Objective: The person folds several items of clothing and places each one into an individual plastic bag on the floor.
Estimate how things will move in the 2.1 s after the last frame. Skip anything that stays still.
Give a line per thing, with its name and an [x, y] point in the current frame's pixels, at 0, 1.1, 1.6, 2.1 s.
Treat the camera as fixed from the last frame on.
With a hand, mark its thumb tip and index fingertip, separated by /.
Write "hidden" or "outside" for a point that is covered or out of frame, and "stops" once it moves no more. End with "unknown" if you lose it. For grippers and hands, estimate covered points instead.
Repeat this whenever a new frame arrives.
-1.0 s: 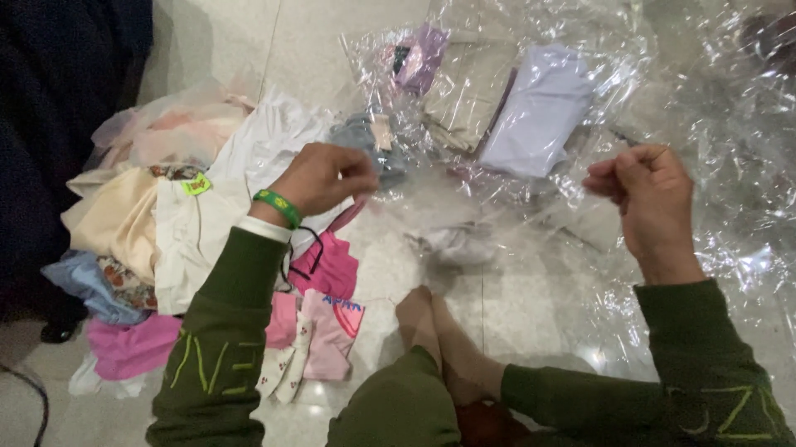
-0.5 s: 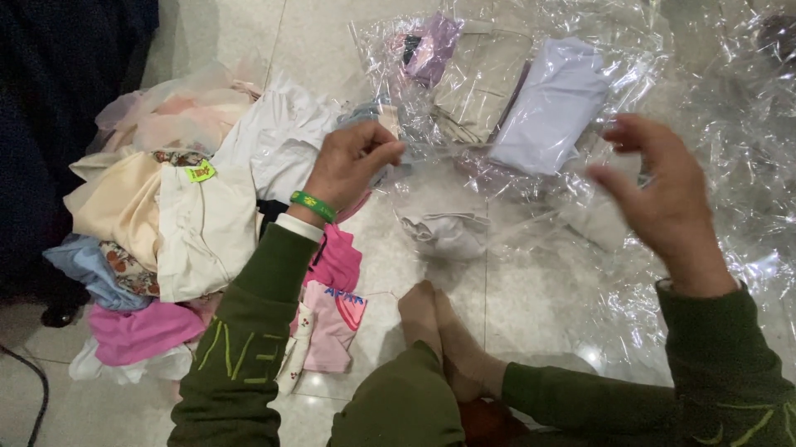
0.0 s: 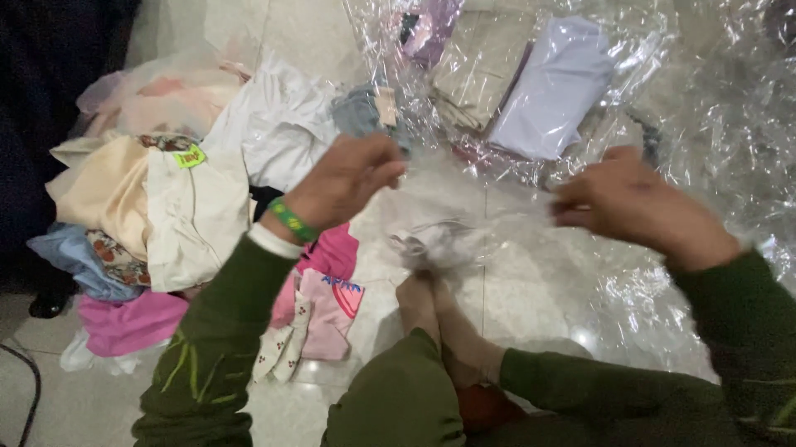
clear plastic bag with folded white garment: [448, 236] [438, 170] [436, 245] [431, 248]
left hand: [407, 168]/[400, 174] [368, 156]/[363, 152] [370, 292]/[371, 270] [374, 224]/[371, 237]
right hand: [555, 229]/[560, 223] [548, 186]/[549, 184] [503, 285]/[504, 267] [492, 230]/[493, 241]

